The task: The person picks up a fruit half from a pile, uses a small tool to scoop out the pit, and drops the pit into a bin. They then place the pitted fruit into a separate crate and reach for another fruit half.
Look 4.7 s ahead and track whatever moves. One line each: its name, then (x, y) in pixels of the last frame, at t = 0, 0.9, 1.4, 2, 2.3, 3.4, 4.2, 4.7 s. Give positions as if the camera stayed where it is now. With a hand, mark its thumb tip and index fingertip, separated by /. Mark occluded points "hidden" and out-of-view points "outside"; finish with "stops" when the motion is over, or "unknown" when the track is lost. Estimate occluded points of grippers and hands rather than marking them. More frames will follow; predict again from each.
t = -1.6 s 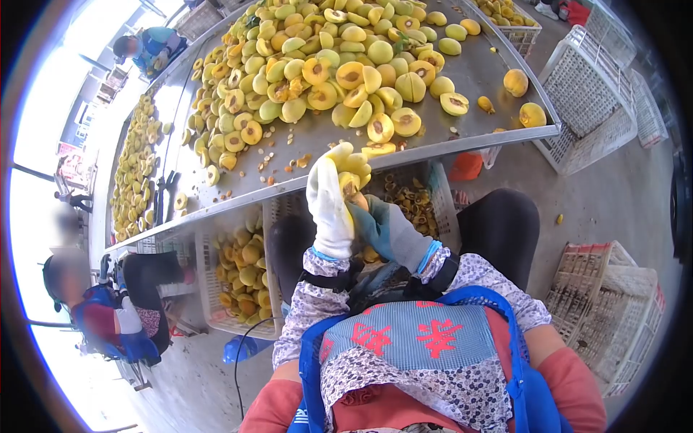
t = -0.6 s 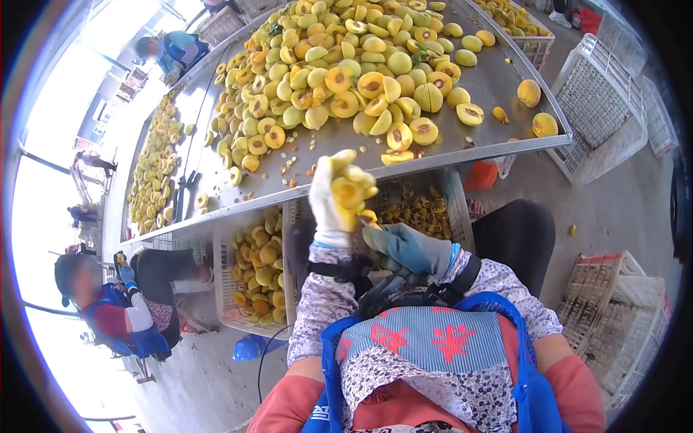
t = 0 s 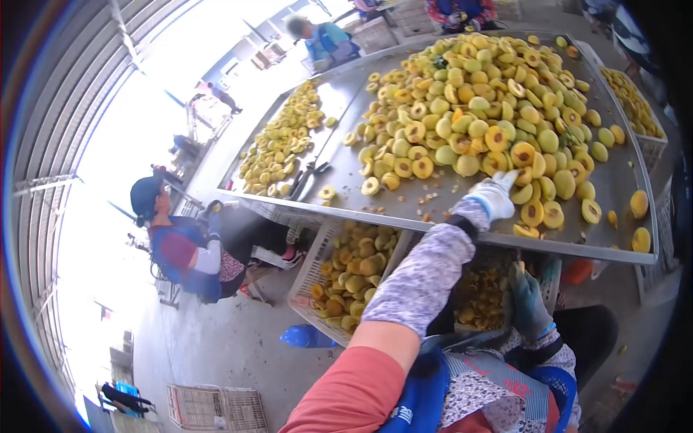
small wooden-handled pitting tool: (519, 265) (514, 250) (508, 258) (507, 275) hidden hidden (510, 257) (505, 257)
yellow peach half: hidden (500, 235) (513, 248) (511, 261) (508, 267) hidden hidden hidden
yellow peach half: hidden (522, 214) (522, 214) (522, 214) (522, 214) (515, 208) (500, 237) (506, 244)
left hand: (510, 202)/(511, 175) (506, 227)/(506, 206) (522, 243)/(522, 230) (515, 236)/(524, 254) (516, 241)/(521, 263) (522, 217)/(508, 201) (493, 212)/(513, 213) (515, 241)/(517, 227)
right hand: (517, 266)/(506, 285) (508, 262)/(510, 253) (502, 266)/(501, 264) (500, 277)/(490, 300) (499, 281)/(491, 310) (512, 271)/(517, 267) (503, 272)/(509, 259) (493, 268)/(494, 259)

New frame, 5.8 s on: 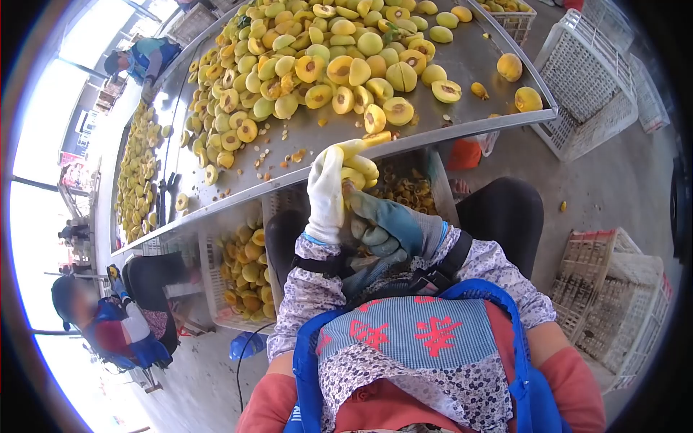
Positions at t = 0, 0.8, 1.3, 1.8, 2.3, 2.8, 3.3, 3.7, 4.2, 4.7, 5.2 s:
small wooden-handled pitting tool: (348, 189) (378, 184) (394, 184) (358, 194) (346, 205) (358, 209) (368, 212) (360, 190) (340, 187) (335, 157) (345, 162)
yellow peach half: (375, 118) (375, 118) (356, 111) (326, 189) (322, 200) (331, 200) (286, 189) hidden hidden hidden hidden
yellow peach half: hidden hidden hidden hidden hidden hidden hidden hidden hidden (299, 136) (330, 152)
left hand: (331, 148)/(354, 146) (287, 147)/(274, 145) (358, 107)/(353, 93) (308, 169)/(339, 155) (304, 176)/(330, 167) (322, 173)/(351, 181) (263, 166)/(288, 158) (215, 198)/(205, 195) (271, 123)/(264, 101) (292, 125)/(298, 124) (330, 147)/(329, 126)
right hand: (354, 188)/(364, 231) (376, 196)/(388, 193) (387, 198)/(395, 197) (351, 211)/(355, 207) (334, 216)/(336, 221) (337, 213)/(351, 243) (359, 223)/(380, 223) (359, 198)/(373, 193) (340, 197)/(353, 193) (329, 173)/(334, 164) (335, 172)/(339, 170)

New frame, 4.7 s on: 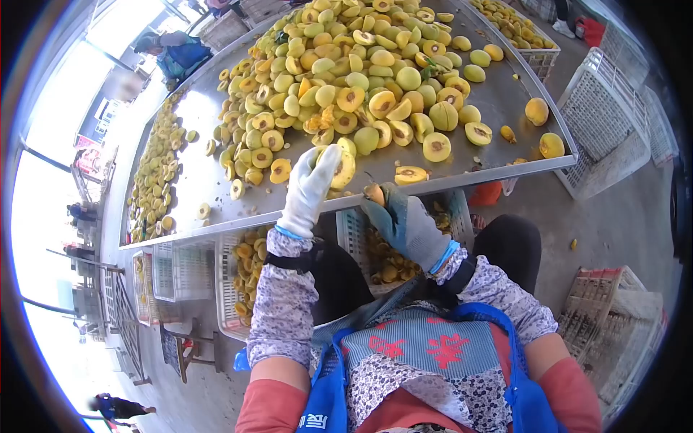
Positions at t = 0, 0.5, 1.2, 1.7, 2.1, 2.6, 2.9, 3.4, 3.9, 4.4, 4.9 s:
small wooden-handled pitting tool: (375, 193) (383, 198) (383, 199) (375, 212) (374, 221) (378, 225) (377, 229) (387, 232) (396, 235) (403, 237) (390, 221)
yellow peach half: (341, 169) (372, 189) (357, 189) (362, 207) (365, 211) (368, 219) (372, 219) (366, 199) (378, 217) (304, 221) hidden
left hand: (337, 158)/(340, 155) (372, 183)/(373, 164) (351, 197)/(343, 169) (350, 188)/(358, 176) (345, 185)/(362, 183) (369, 196)/(370, 196) (358, 192)/(377, 197) (365, 186)/(378, 187) (373, 197)/(391, 218) (276, 196)/(296, 193) (335, 183)/(313, 178)
right hand: (368, 208)/(372, 198) (374, 207)/(375, 205) (381, 209)/(382, 203) (370, 221)/(378, 211) (366, 232)/(371, 228) (373, 238)/(378, 228) (368, 238)/(363, 244) (377, 236)/(372, 232) (394, 235)/(387, 258) (401, 247)/(411, 239) (386, 232)/(399, 227)

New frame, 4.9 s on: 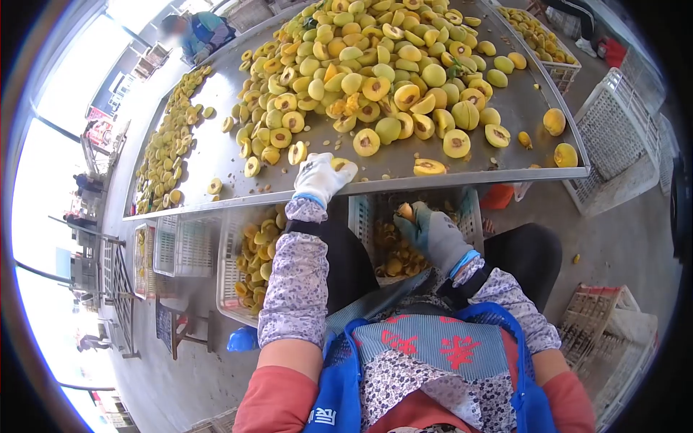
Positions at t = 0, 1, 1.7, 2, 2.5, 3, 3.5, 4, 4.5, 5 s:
small wooden-handled pitting tool: (405, 211) (399, 206) (391, 213) (397, 215) (403, 221) (415, 231) (413, 207) (411, 191) (405, 203) (406, 208)
yellow peach half: (342, 167) (397, 192) (396, 200) (404, 202) (401, 207) (277, 201) hidden hidden hidden hidden
yellow peach half: (366, 142) (366, 142) (366, 142) (366, 142) (366, 142) (366, 142) (375, 140) (399, 179) (402, 188) (407, 192)
left hand: (354, 168)/(332, 162) (385, 170)/(401, 169) (381, 164)/(406, 180) (406, 173)/(417, 194) (390, 165)/(409, 181) (254, 178)/(267, 169) (386, 146)/(365, 132) (396, 162)/(398, 159) (407, 177)/(404, 165) (392, 163)/(410, 167)
right hand: (400, 222)/(413, 218) (389, 224)/(387, 203) (394, 227)/(387, 238) (400, 223)/(393, 248) (397, 221)/(404, 253) (411, 244)/(422, 245) (409, 218)/(420, 213) (403, 196)/(407, 192) (396, 209)/(397, 209) (398, 219)/(393, 234)

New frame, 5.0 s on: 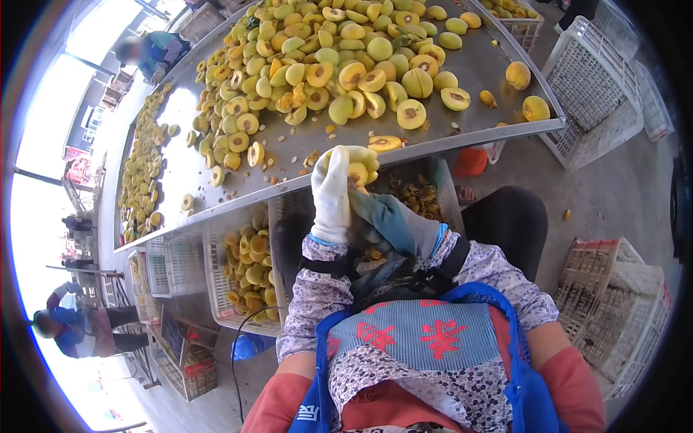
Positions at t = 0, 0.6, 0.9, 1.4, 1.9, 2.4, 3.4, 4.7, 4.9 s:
small wooden-handled pitting tool: (360, 191) (355, 204) (344, 198) (346, 179) (354, 177) (356, 189) (350, 187) (357, 185) (358, 193)
yellow peach half: (356, 174) (266, 193) hidden hidden hidden hidden hidden hidden hidden
yellow peach half: (256, 154) (256, 154) (256, 154) (282, 142) (335, 166) (345, 174) hidden hidden hidden
left hand: (335, 148)/(356, 148) (243, 172)/(261, 167) (225, 170)/(217, 180) (290, 135)/(290, 129) (310, 149)/(339, 141) (320, 147)/(352, 154) (241, 156)/(238, 162) (315, 154)/(345, 145) (322, 152)/(353, 154)
right hand: (351, 204)/(352, 220) (358, 210)/(357, 239) (346, 204)/(352, 232) (338, 189)/(337, 188) (344, 187)/(352, 186) (346, 196)/(349, 218) (351, 195)/(356, 227) (350, 194)/(351, 195) (349, 199)/(352, 203)

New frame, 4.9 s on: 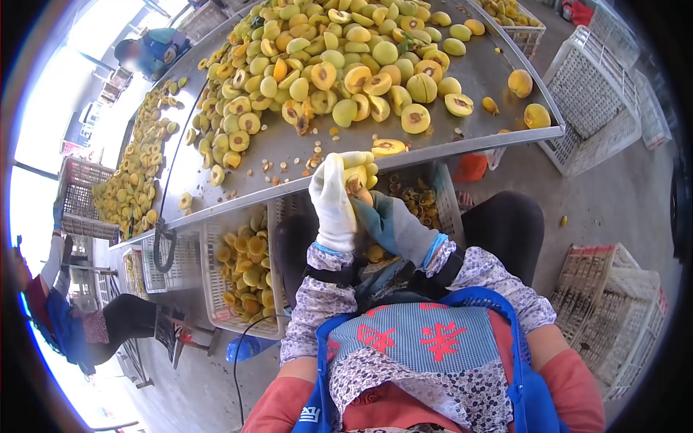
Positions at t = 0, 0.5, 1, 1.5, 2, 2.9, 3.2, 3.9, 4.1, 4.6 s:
small wooden-handled pitting tool: (363, 196) (365, 202) (368, 208) (348, 211) (340, 205) (371, 176) (355, 172) (359, 186) (358, 189) (359, 200)
yellow peach half: (355, 180) (369, 198) (286, 190) hidden hidden hidden hidden hidden hidden hidden
yellow peach half: hidden hidden hidden hidden hidden hidden (299, 147) (349, 167) (349, 170) (351, 182)
left hand: (329, 153)/(360, 156) (368, 167)/(385, 190) (253, 171)/(277, 161) (196, 194)/(181, 192) (256, 138)/(240, 113) (283, 167)/(267, 142) (286, 149)/(298, 123) (321, 160)/(347, 147) (313, 154)/(342, 144) (320, 146)/(356, 151)
right hand: (354, 202)/(356, 206) (358, 213)/(379, 245) (368, 206)/(371, 235) (341, 215)/(354, 232) (333, 214)/(340, 227) (362, 186)/(357, 195) (351, 185)/(351, 182) (352, 193)/(351, 195) (351, 195)/(350, 202) (351, 203)/(353, 233)

